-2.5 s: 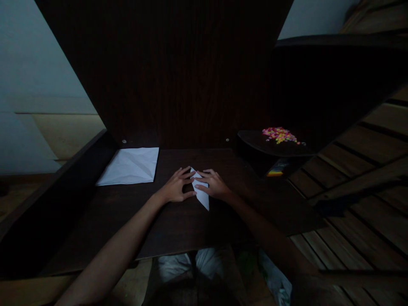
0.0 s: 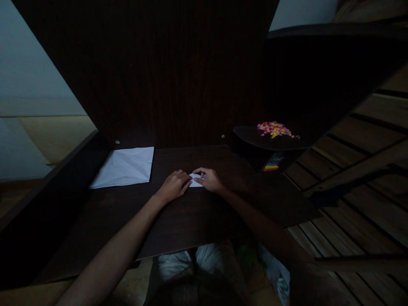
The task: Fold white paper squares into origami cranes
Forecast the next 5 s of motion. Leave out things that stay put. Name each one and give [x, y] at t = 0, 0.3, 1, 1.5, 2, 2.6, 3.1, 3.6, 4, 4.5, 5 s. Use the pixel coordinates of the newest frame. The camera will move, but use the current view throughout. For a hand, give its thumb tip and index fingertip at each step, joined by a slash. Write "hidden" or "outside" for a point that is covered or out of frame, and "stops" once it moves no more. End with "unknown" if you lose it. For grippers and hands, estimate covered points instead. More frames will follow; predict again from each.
left hand: [191, 183]/[191, 182] [191, 183]/[193, 181] [192, 184]/[194, 181] [192, 184]/[193, 179] [192, 185]/[193, 181] [185, 179]/[185, 177] [186, 181]/[189, 182] [186, 180]/[188, 178] [187, 178]/[190, 178] stops

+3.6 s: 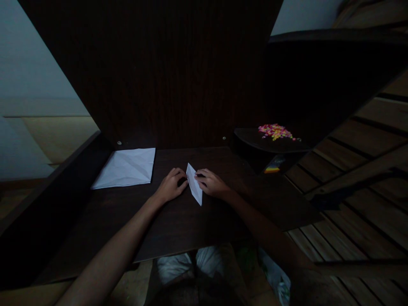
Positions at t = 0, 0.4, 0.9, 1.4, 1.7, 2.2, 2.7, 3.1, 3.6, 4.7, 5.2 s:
left hand: [187, 181]/[189, 180] [188, 180]/[191, 179] [191, 185]/[194, 181] [193, 190]/[194, 180] [194, 191]/[193, 177] [195, 196]/[192, 174] [190, 188]/[189, 183] [191, 184]/[195, 180] [189, 187]/[196, 182] [188, 184]/[191, 181] [191, 184]/[190, 186]

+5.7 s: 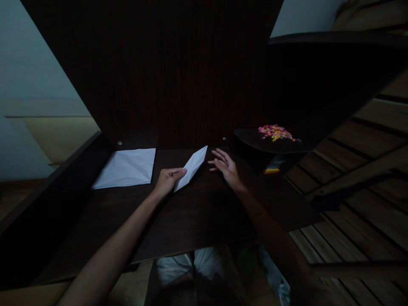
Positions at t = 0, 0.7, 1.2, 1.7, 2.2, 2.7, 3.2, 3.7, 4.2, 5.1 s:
partly folded white paper crane: [191, 168] [194, 180] [197, 184] [195, 186] [196, 186] [195, 186] [196, 185] [195, 184] [196, 180] [194, 179]
left hand: [188, 172]/[188, 171] [195, 178]/[196, 181] [195, 176]/[195, 179] [193, 174]/[192, 177] [191, 173]/[191, 177] [190, 172]/[191, 179] [192, 173]/[193, 172] [195, 176]/[194, 176] [198, 181]/[196, 180] [196, 180]/[195, 179]
right hand: [214, 161]/[212, 152] [196, 177]/[200, 180] [197, 177]/[202, 182] [196, 179]/[201, 184] [195, 180]/[201, 185] [194, 179]/[200, 185] [196, 176]/[201, 183] [196, 176]/[200, 182] [197, 173]/[200, 178] [196, 175]/[200, 182]

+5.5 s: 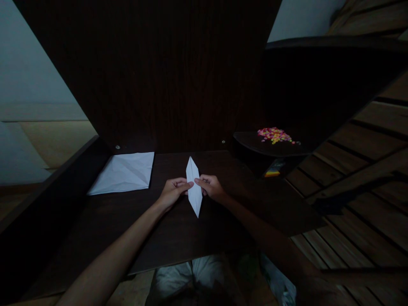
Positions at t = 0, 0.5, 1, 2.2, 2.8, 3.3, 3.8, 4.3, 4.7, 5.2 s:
right hand: [195, 180]/[201, 188] [194, 183]/[199, 188] [195, 182]/[199, 187] [195, 181]/[198, 186] [194, 180]/[197, 187] [195, 181]/[197, 187] [195, 180]/[196, 188] [195, 181]/[196, 189] [197, 179]/[198, 183] [195, 180]/[195, 182]

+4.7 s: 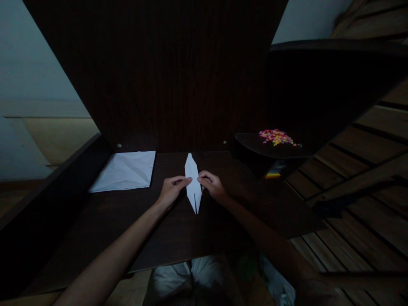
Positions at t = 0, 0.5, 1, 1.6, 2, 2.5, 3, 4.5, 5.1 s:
left hand: [192, 180]/[192, 180] [192, 180]/[192, 180] [193, 182]/[192, 182] [193, 181]/[191, 183] [193, 181]/[191, 181] [193, 181]/[190, 177] [193, 181]/[189, 179] [195, 183]/[190, 182] [196, 183]/[188, 188]
right hand: [198, 179]/[199, 183] [196, 179]/[196, 182] [196, 182]/[196, 182] [195, 182]/[194, 181] [195, 182]/[195, 181] [195, 182]/[196, 179] [196, 181]/[197, 181] [194, 184]/[200, 175] [196, 181]/[199, 174]

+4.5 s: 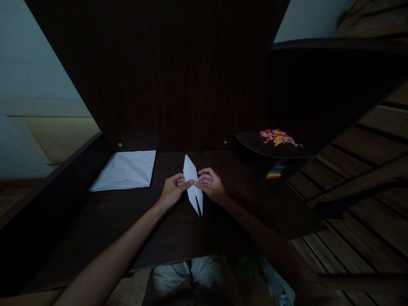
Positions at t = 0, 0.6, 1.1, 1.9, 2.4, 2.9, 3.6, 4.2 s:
left hand: [195, 183]/[191, 182] [196, 183]/[188, 187] [196, 180]/[193, 183] [195, 182]/[188, 174] [194, 182]/[188, 172] [194, 182]/[190, 178] [195, 185]/[193, 184] [195, 183]/[193, 180]
right hand: [194, 184]/[200, 175] [196, 181]/[199, 174] [196, 180]/[200, 181] [198, 181]/[200, 165] [198, 181]/[202, 172] [198, 182]/[200, 176] [194, 184]/[198, 182] [198, 182]/[199, 180]

